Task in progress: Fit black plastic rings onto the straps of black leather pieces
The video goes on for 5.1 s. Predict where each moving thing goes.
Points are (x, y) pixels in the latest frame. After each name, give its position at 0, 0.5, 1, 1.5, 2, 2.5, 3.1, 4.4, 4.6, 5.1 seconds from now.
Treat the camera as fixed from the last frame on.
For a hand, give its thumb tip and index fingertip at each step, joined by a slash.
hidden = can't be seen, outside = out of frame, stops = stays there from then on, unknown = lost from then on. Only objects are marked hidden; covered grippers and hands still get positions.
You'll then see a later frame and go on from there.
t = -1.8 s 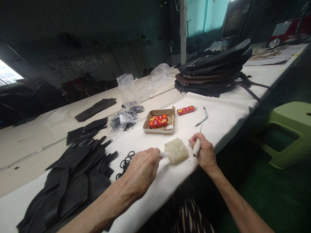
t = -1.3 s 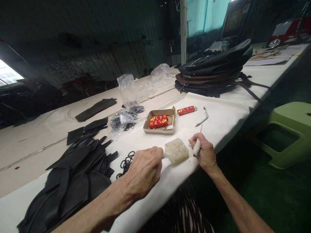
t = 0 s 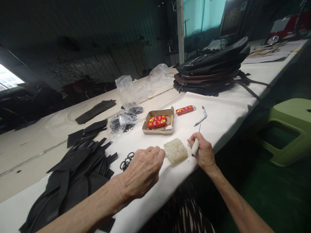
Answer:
small white glue bottle with red label: (166, 155) (167, 153) (167, 153) (167, 152) (159, 151) (153, 155) (154, 155) (153, 146) (155, 147) (156, 148)
left hand: (154, 160)/(159, 165) (153, 160)/(159, 165) (151, 162)/(159, 166) (154, 158)/(160, 162) (156, 154)/(159, 153) (156, 155)/(153, 150) (156, 161)/(153, 150) (157, 146)/(157, 145) (158, 147)/(158, 146) (160, 149)/(161, 148)

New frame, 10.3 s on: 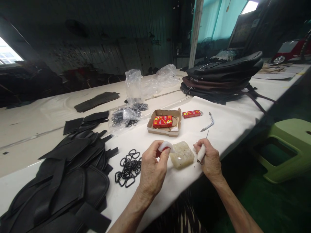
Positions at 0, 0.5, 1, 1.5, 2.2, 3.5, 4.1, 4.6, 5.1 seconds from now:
small white glue bottle with red label: (165, 146) (165, 149) (165, 148) (162, 147) (156, 153) (160, 138) (156, 115) (137, 94) (137, 86)
left hand: (168, 149)/(169, 150) (168, 151)/(170, 154) (167, 150)/(170, 152) (166, 148)/(166, 148) (160, 152)/(159, 151) (161, 142)/(157, 138) (157, 120)/(150, 115) (141, 100)/(137, 96) (140, 90)/(132, 88)

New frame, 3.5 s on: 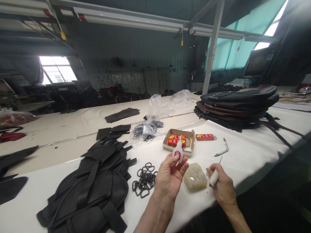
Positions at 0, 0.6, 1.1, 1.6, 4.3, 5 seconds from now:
small white glue bottle with red label: (178, 153) (179, 134) (170, 121) (172, 117) (174, 126) (176, 168)
awl with white wrapped handle: (214, 177) (213, 176) (212, 176) (211, 176) hidden (209, 160)
left hand: (178, 157)/(176, 153) (178, 138)/(174, 134) (172, 124)/(170, 122) (174, 120)/(168, 117) (177, 132)/(177, 130) (177, 172)/(180, 176)

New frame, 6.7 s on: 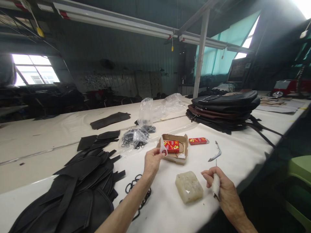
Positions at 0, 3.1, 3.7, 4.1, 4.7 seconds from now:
awl with white wrapped handle: (216, 183) outside outside (132, 228) outside
black leather piece with strap: hidden (67, 226) outside outside outside
left hand: (165, 153)/(166, 152) (72, 203)/(67, 210) outside outside outside
right hand: (204, 173)/(207, 179) outside outside (135, 211)/(130, 217) (137, 229)/(140, 229)

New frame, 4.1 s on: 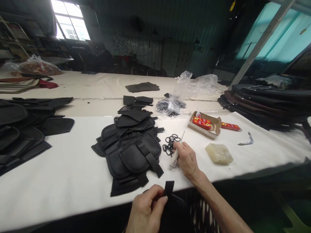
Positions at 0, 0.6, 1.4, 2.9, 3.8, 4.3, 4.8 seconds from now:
awl with white wrapped handle: (175, 157) (193, 166) (189, 199) (187, 204) (185, 196) (189, 214) (177, 231)
black leather piece with strap: (173, 208) (178, 203) (173, 213) (175, 199) (171, 200) (166, 184) (170, 184)
black plastic D-ring: hidden (181, 156) (180, 174) (170, 177) (168, 181) (171, 185) (169, 191)
left hand: (165, 195)/(164, 205) (171, 181)/(171, 186) (170, 186)/(170, 192) (170, 179)/(169, 174) (170, 180)/(172, 179) (163, 180)/(177, 200) (169, 179)/(172, 184)
right hand: (177, 149)/(173, 151) (185, 156)/(186, 157) (187, 184)/(181, 184) (184, 187)/(180, 195) (174, 181)/(179, 181) (182, 189)/(181, 193) (179, 215)/(172, 224)

